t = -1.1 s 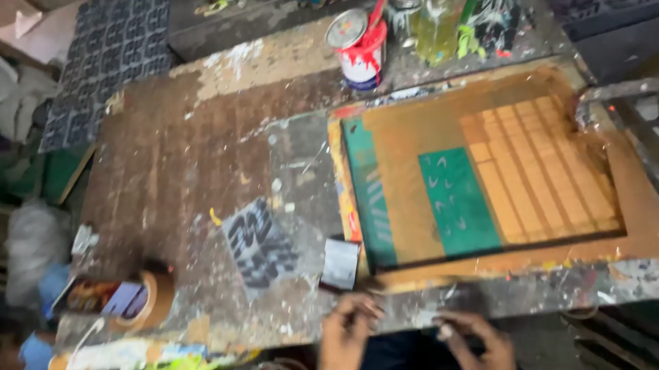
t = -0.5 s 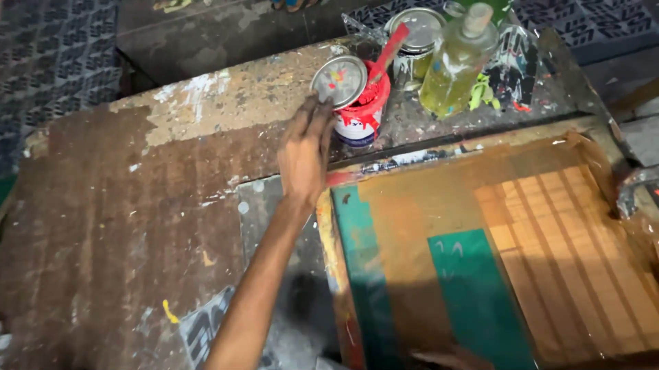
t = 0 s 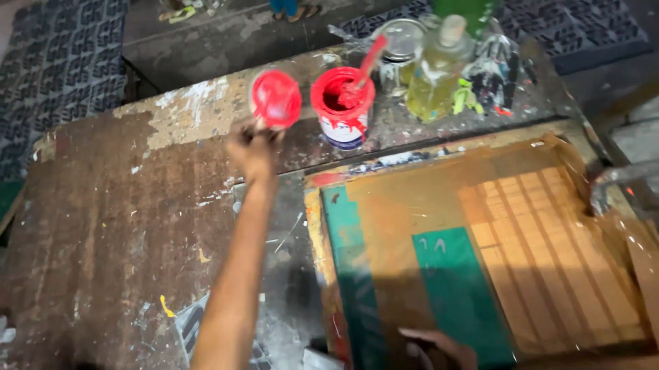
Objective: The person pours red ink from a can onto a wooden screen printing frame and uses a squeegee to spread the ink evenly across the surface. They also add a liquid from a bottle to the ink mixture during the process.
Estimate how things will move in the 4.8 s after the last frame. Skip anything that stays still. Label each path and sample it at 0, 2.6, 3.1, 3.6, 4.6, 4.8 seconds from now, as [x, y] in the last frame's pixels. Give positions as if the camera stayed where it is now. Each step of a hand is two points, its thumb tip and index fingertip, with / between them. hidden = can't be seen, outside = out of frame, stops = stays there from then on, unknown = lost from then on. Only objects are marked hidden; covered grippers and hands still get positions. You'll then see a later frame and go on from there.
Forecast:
blue and white can of red ink: [343, 110] hidden hidden outside [387, 368] outside
round metal lid with red underside: [275, 100] [323, 210] stops
red ink-coated stirring stick: [364, 68] hidden hidden outside [418, 365] outside

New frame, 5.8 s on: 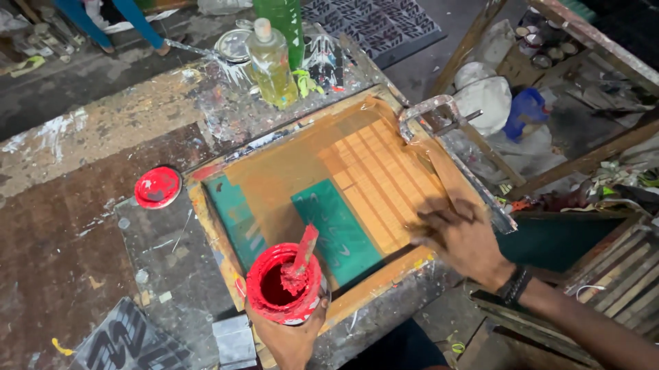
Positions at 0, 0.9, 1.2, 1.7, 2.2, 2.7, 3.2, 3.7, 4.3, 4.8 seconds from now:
blue and white can of red ink: [287, 285] [283, 288] [280, 284] [335, 262] [332, 232] [338, 205] [342, 180] [348, 156] [334, 130] [345, 135]
red ink-coated stirring stick: [302, 257] [298, 263] [295, 254] [375, 245] [395, 239] [427, 223] [413, 204] [420, 208] [482, 189] [459, 202]
left hand: [325, 301]/[258, 280] [321, 305]/[261, 281] [320, 300]/[252, 278] [365, 268]/[333, 243] [343, 249]/[305, 210] [340, 220]/[316, 176] [337, 213]/[349, 161] [341, 175]/[360, 144] [334, 151]/[354, 122] [349, 157]/[370, 132]
right hand: [417, 243]/[414, 213] [411, 144]/[423, 104] [474, 145]/[467, 136] [399, 252]/[394, 239] [421, 239]/[411, 227] [467, 234]/[460, 222] [442, 210]/[425, 205] [463, 215]/[445, 214] [529, 199]/[512, 194] [493, 221]/[478, 215]

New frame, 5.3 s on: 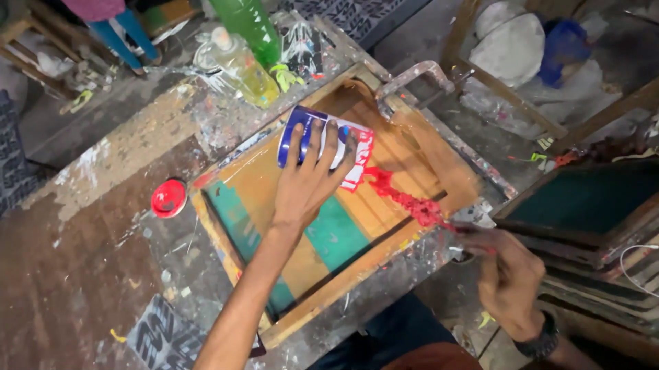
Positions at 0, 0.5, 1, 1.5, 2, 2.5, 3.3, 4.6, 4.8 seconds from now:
blue and white can of red ink: [325, 148] [324, 153] [320, 157] [320, 163] [330, 162] [323, 158] [322, 148] [316, 155] [315, 157]
red ink-coated stirring stick: [443, 222] [443, 213] [447, 198] [447, 204] [412, 190] [455, 188] [470, 190] [458, 201] [447, 203]
left hand: [327, 168]/[348, 138] [322, 175]/[346, 143] [319, 176]/[338, 142] [327, 186]/[326, 142] [332, 180]/[347, 149] [323, 175]/[335, 143] [322, 170]/[344, 144] [317, 169]/[330, 141] [316, 171]/[328, 143]
right hand: [487, 241]/[470, 235] [486, 231]/[470, 226] [495, 214]/[474, 210] [501, 225]/[478, 222] [454, 191]/[435, 187] [512, 188]/[496, 192] [514, 200]/[504, 196] [515, 224]/[489, 216] [493, 223]/[468, 213]

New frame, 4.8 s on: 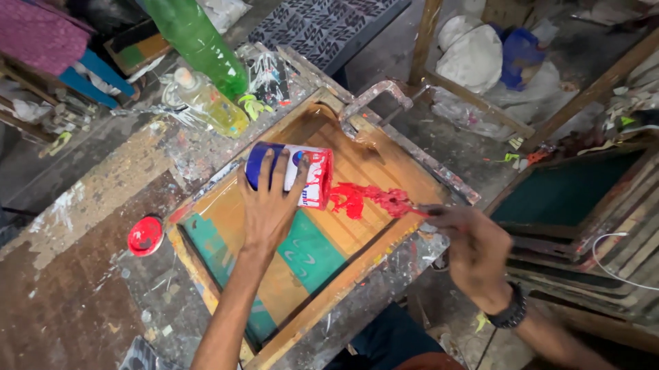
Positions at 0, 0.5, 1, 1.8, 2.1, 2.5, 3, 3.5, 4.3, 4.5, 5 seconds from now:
blue and white can of red ink: [289, 176] [284, 191] [290, 172] [298, 176] [302, 178] [304, 175] [292, 167] [304, 174] [299, 178] stops
red ink-coated stirring stick: [415, 210] [418, 232] [427, 209] [392, 184] [375, 182] [413, 189] [458, 174] [434, 190] [412, 206] [409, 211] [402, 236]
left hand: [292, 190]/[301, 162] [296, 220]/[297, 175] [296, 194]/[301, 157] [308, 206]/[307, 158] [306, 199]/[314, 165] [301, 193]/[317, 163] [292, 185]/[308, 154] [305, 191]/[321, 164] [312, 206]/[301, 159] [311, 206]/[301, 158] [310, 201]/[304, 155]
right hand: [459, 225]/[436, 217] [454, 247]/[435, 240] [468, 213]/[452, 211] [431, 188]/[419, 184] [407, 177]/[393, 176] [456, 186]/[441, 184] [510, 165]/[494, 161] [479, 196]/[466, 192] [450, 219]/[432, 217] [446, 227]/[428, 225] [440, 255]/[426, 253]

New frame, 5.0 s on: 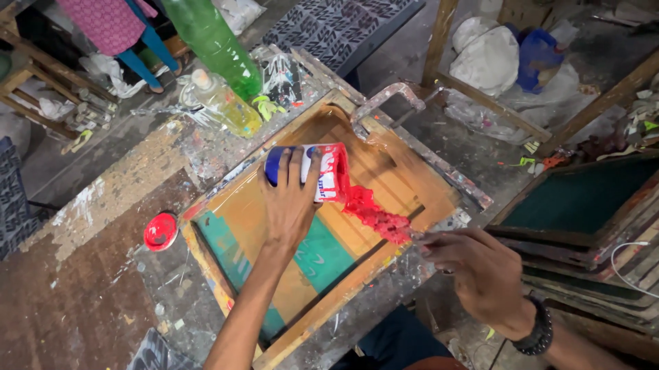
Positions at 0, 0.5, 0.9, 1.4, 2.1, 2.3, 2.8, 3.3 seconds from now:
blue and white can of red ink: [307, 172] [307, 174] [308, 165] [302, 168] [286, 224] [295, 223] [353, 209] [326, 197]
red ink-coated stirring stick: [410, 234] [427, 208] [417, 223] [431, 213] [447, 214] [464, 177] [407, 155] [306, 141]
left hand: [318, 198]/[314, 153] [318, 206]/[315, 156] [320, 196]/[311, 144] [321, 194]/[276, 150] [308, 248]/[255, 215] [316, 255]/[258, 220] [364, 242]/[321, 197] [344, 219]/[307, 175]
right hand: [447, 254]/[433, 252] [476, 225]/[452, 223] [461, 242]/[441, 238] [461, 227]/[444, 220] [479, 229]/[459, 222] [519, 178]/[500, 176] [447, 120]/[429, 110] [366, 116]/[358, 93]

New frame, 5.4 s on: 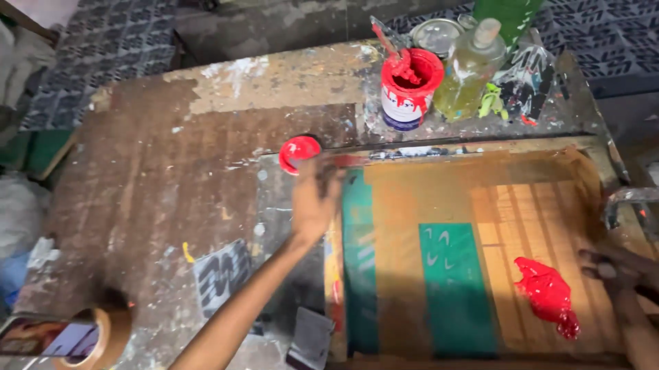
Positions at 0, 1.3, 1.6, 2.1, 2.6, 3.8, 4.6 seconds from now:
round metal lid with red underside: [300, 154] [302, 160] [304, 152] [361, 113] [444, 4] [425, 28] [415, 26]
left hand: [339, 174]/[327, 154] [285, 129]/[288, 125] [282, 135]/[288, 131] [340, 141]/[336, 127] [426, 42]/[435, 27] [416, 63]/[422, 54] [466, 68]/outside
right hand: [646, 273]/[629, 257] [547, 358]/[541, 338] [556, 358]/[547, 338] [564, 348]/[561, 326] [580, 348]/[575, 330] [601, 350]/[594, 322] [657, 351]/outside

